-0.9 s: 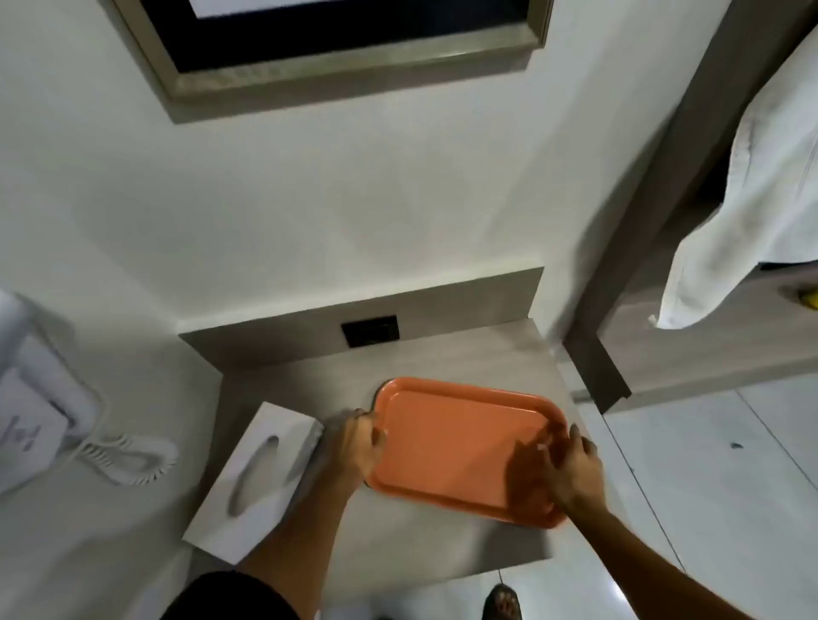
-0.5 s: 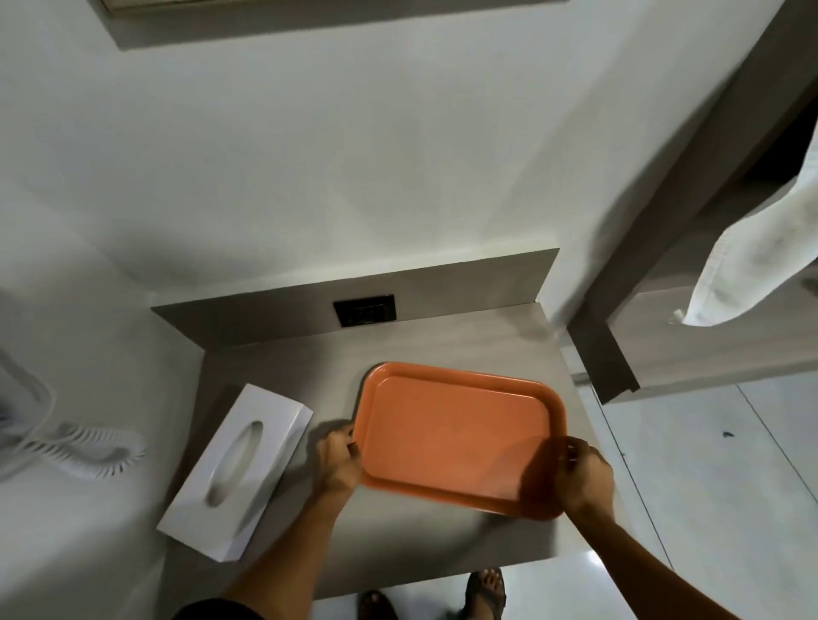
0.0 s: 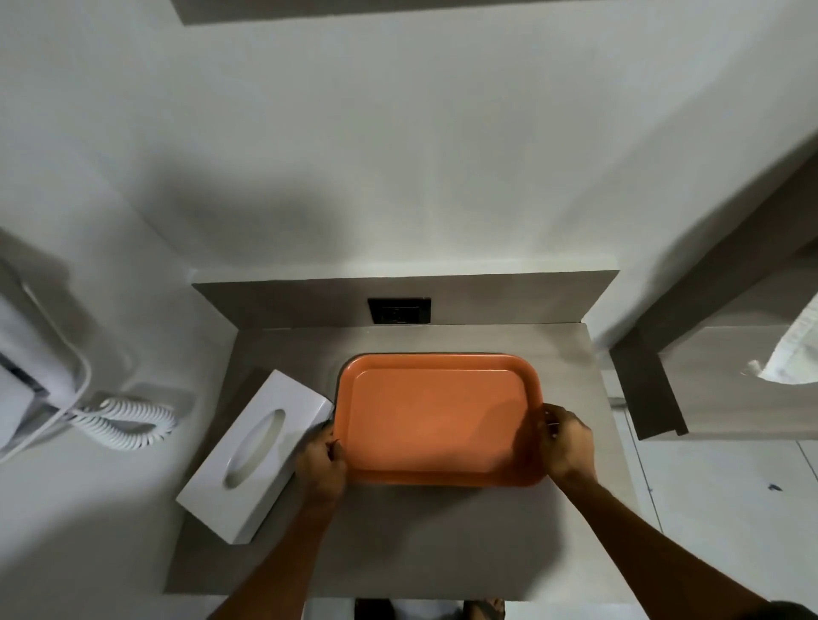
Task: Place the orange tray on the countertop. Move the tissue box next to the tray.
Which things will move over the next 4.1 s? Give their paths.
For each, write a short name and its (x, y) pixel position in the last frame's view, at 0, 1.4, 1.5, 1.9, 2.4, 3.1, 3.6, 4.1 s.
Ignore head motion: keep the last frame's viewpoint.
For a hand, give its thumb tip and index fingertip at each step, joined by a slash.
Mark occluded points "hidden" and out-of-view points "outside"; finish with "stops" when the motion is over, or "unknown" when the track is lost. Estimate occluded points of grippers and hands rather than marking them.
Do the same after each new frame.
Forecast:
orange plastic tray: (438, 419) (436, 379) stops
white tissue box: (254, 454) (254, 454) (254, 454) (254, 454) (256, 447) (253, 377) stops
left hand: (340, 442)/(338, 434) (408, 477)/(396, 429) (409, 479)/(397, 431) (319, 460)/(287, 414) (282, 480)/(234, 422) (288, 390)/(225, 364) (279, 401)/(224, 380) (276, 435)/(240, 416)
right hand: (547, 423)/(545, 412) (471, 482)/(475, 436) (467, 485)/(474, 436) (389, 508)/(384, 456) (324, 526)/(320, 466) (321, 523)/(323, 468) (309, 494)/(308, 440) (266, 417)/(262, 367)

